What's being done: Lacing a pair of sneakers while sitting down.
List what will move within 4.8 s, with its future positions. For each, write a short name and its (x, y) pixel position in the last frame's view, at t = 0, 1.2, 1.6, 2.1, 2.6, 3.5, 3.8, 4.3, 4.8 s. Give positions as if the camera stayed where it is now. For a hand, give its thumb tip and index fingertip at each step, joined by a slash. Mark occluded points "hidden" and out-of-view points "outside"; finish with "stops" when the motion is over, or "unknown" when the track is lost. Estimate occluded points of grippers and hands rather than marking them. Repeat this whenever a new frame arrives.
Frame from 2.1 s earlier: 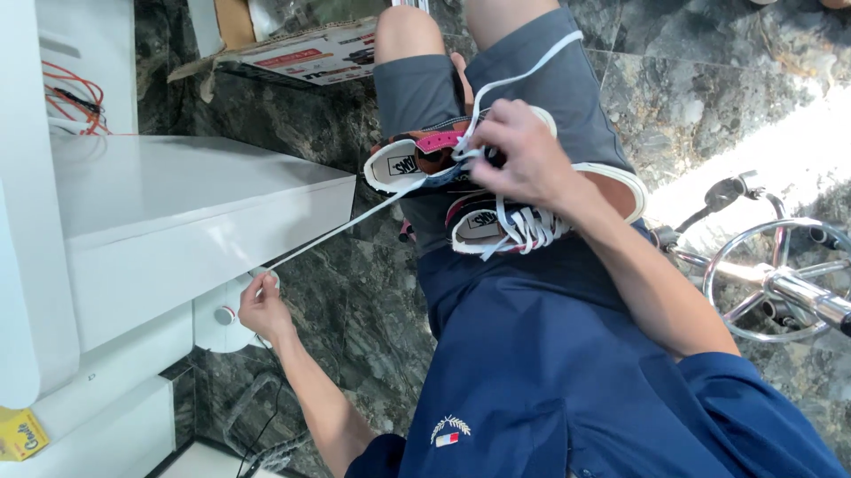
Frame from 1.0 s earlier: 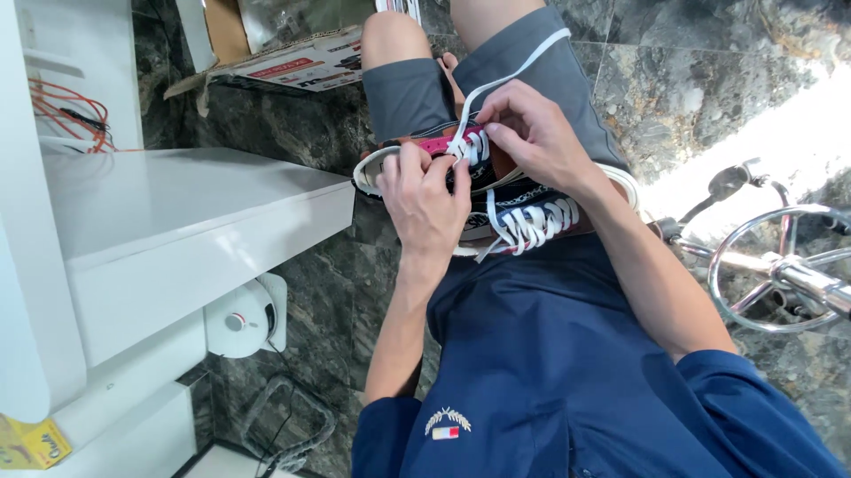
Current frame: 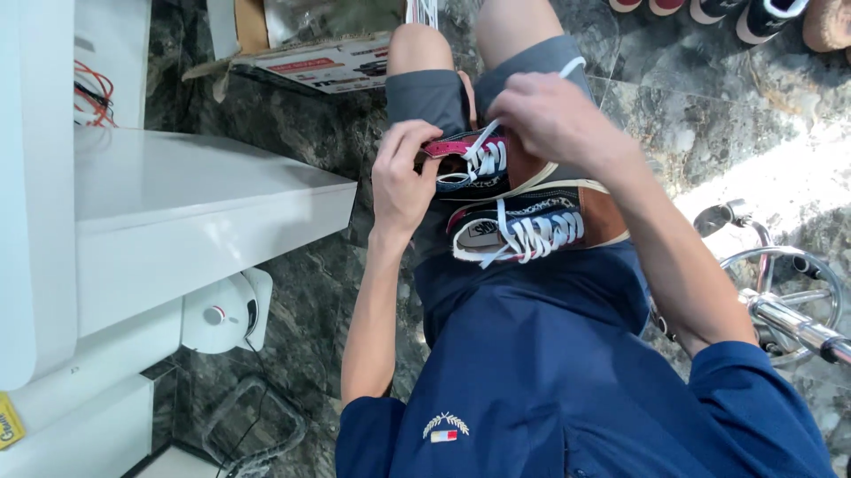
multicolor sneaker with pink eyelet panel: (468, 162) (477, 153) (466, 162) (471, 166) (465, 158) (462, 93) (442, 21) (445, 38) (433, 55)
white shoelace: (489, 133) (597, 150) (593, 169) (502, 172) (485, 159) (485, 83) (473, 3) (446, 59) (414, 190)
left hand: (439, 150)/(438, 136) (443, 160)/(424, 162) (458, 187)/(452, 172) (454, 196)/(452, 184) (455, 189)/(453, 176) (449, 116)/(457, 108) (439, 78)/(448, 62) (374, 114)/(375, 109) (299, 286)/(298, 284)
right hand: (510, 121)/(495, 112) (844, 106)/(826, 105) (746, 267)/(742, 256) (497, 207)/(498, 202) (479, 182)/(482, 171) (481, 115)/(483, 105) (466, 52)/(469, 43) (469, 86)/(490, 22) (453, 98)/(468, 39)

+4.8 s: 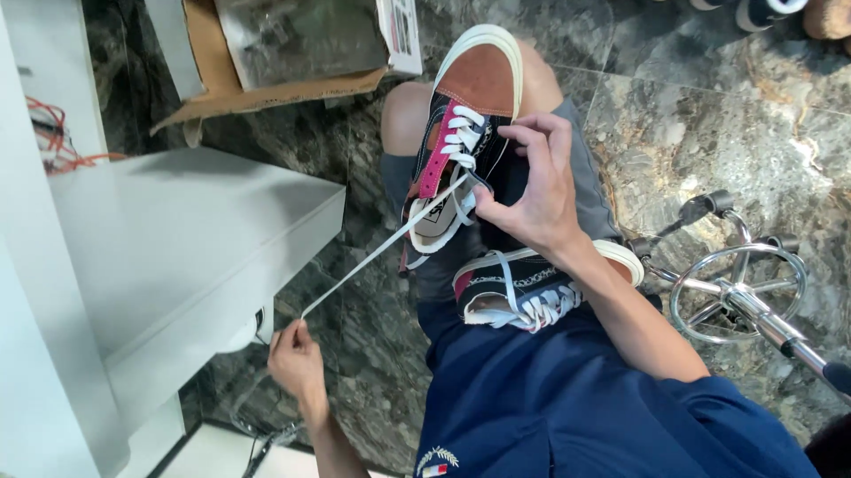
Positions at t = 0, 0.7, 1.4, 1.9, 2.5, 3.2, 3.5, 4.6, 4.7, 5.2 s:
multicolor sneaker with pink eyelet panel: (461, 138) (480, 151) (480, 151) (476, 152) (484, 160) (483, 165) (488, 172) (473, 164) (473, 164) (461, 172)
white shoelace: (419, 216) (432, 222) (475, 193) (471, 190) (480, 190) (423, 232) (416, 253) (466, 157) (468, 161) (459, 188)
left hand: (298, 325)/(297, 324) (331, 280)/(327, 280) (457, 225)/(455, 207) (458, 238)/(450, 235) (469, 234)/(460, 233) (261, 343)/(249, 332) (266, 384)/(261, 361) (459, 153)/(449, 133) (462, 159)/(450, 142) (433, 234)/(419, 218)
right hand: (481, 190)/(507, 129) (483, 206)/(504, 176) (502, 171)/(505, 165) (467, 276)/(488, 246) (478, 252)/(465, 213) (478, 252)/(481, 224) (424, 288)/(448, 260) (472, 182)/(463, 151) (473, 173)/(461, 150) (463, 171)/(457, 158)

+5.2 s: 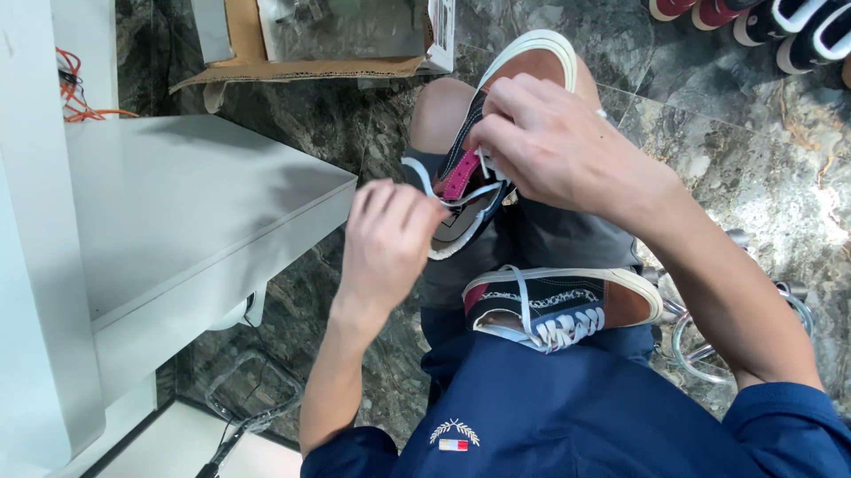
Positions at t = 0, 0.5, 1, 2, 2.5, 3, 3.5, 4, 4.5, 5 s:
multicolor sneaker with pink eyelet panel: (485, 153) (488, 155) (492, 161) (503, 154) (508, 147) (498, 148) (535, 134) stops
white shoelace: (481, 170) (491, 169) (491, 174) (491, 168) (486, 160) (427, 202) (437, 213) (572, 153) (645, 200) (578, 146)
left hand: (447, 216)/(433, 198) (468, 184)/(456, 156) (459, 183)/(456, 160) (469, 176)/(469, 163) (450, 252)/(451, 246) (361, 355)/(363, 351) (387, 340)/(387, 336) (624, 400)/(629, 355) (621, 273)/(631, 260) (587, 220)/(580, 199)
right hand: (486, 152)/(483, 137) (494, 157)/(479, 147) (480, 156)/(470, 149) (483, 168)/(465, 150) (491, 82)/(470, 82) (490, 79)/(471, 71) (523, 135)/(526, 129) (571, 285)/(568, 255) (734, 277)/(764, 226) (587, 217)/(588, 199)

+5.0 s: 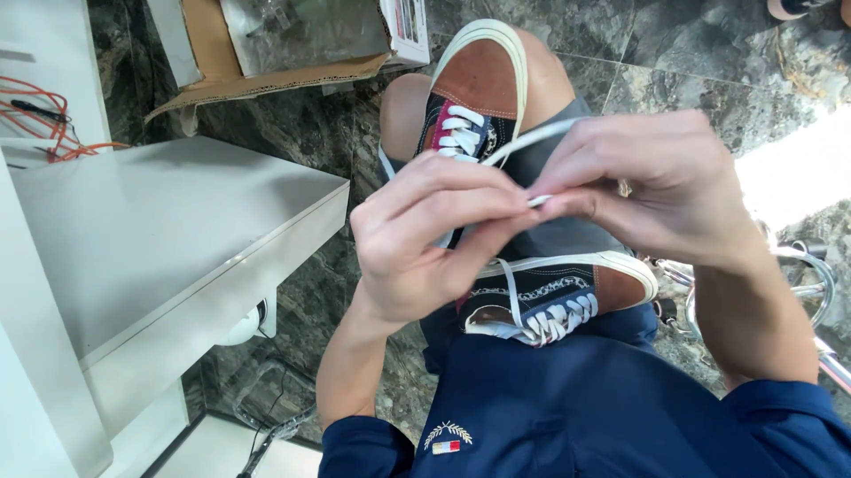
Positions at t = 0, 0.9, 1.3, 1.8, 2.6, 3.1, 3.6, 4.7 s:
multicolor sneaker with pink eyelet panel: (465, 133) (469, 140) (468, 148) (458, 155) (461, 154) (465, 162) stops
white shoelace: (521, 143) (521, 153) (483, 172) (417, 235) (462, 168) (465, 188) (461, 203) (519, 131)
left hand: (535, 217)/(517, 199) (453, 207)/(460, 194) (449, 228)/(447, 232) (319, 328)/(320, 334) (436, 227)/(425, 203) (435, 215)/(420, 200) (479, 351)/(456, 336) (413, 191)/(423, 160)
right hand: (547, 211)/(545, 193) (491, 209)/(485, 196) (497, 104)/(489, 80) (484, 115)/(484, 94) (457, 239)/(456, 209) (474, 234)/(480, 214) (448, 292)/(453, 268) (688, 70)/(672, 88)

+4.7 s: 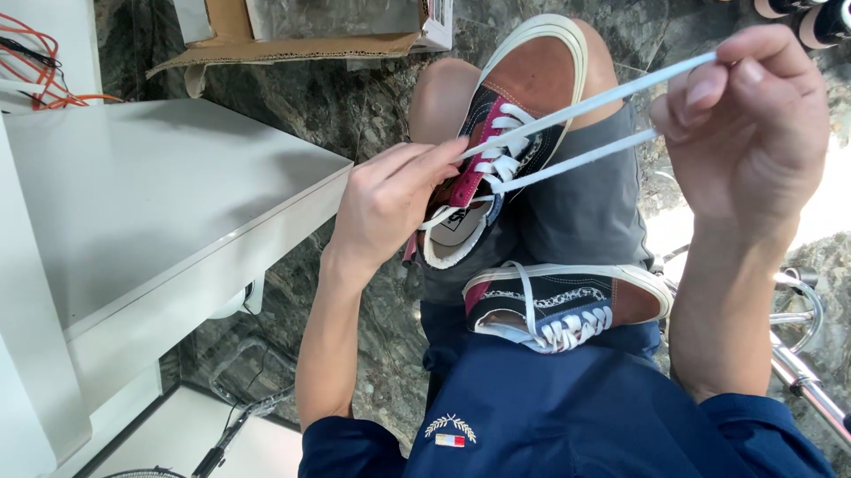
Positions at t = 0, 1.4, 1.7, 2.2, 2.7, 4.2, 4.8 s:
white shoelace: (565, 117) (543, 108) (545, 123) (526, 140) (522, 134) (488, 213) (481, 205)
left hand: (441, 171)/(459, 138) (449, 157)/(439, 154) (460, 171)/(447, 176) (460, 183)/(458, 160) (440, 165)/(442, 150) (506, 282)/(484, 277) (493, 255)/(485, 245)
right hand: (755, 71)/(735, 88) (700, 122)/(678, 96) (656, 118)/(644, 83) (534, 185)/(548, 179) (457, 182)/(471, 178) (489, 346)/(512, 332) (486, 312)/(498, 261)

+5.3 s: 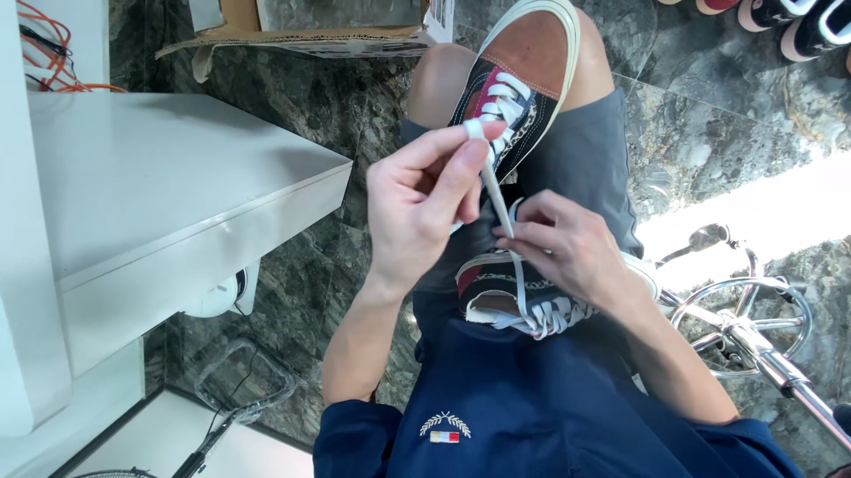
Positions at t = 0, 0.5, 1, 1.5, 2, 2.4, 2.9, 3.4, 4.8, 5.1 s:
multicolor sneaker with pink eyelet panel: (505, 114) (507, 118) (512, 118) (510, 121) (506, 118) (504, 118) (511, 123) (522, 122) (510, 116) (510, 116)
white shoelace: (489, 175) (523, 144) (531, 135) (527, 135) (522, 135) (516, 145) (448, 211) (467, 197) (524, 129) (509, 116)
left hand: (472, 149)/(490, 130) (472, 191)/(472, 174) (493, 199)/(486, 168) (490, 200)/(485, 169) (475, 190)/(479, 174) (463, 201)/(460, 185) (312, 296)/(324, 277) (431, 228)/(426, 225) (447, 164)/(454, 158) (475, 157)/(488, 146)
right hand: (502, 247)/(506, 234) (538, 198)/(539, 185) (523, 205)/(535, 186) (517, 197)/(530, 185) (503, 193)/(509, 178) (477, 207)/(528, 163) (484, 204)/(530, 178) (499, 198)/(531, 171) (618, 100)/(627, 88) (497, 178)/(482, 149)

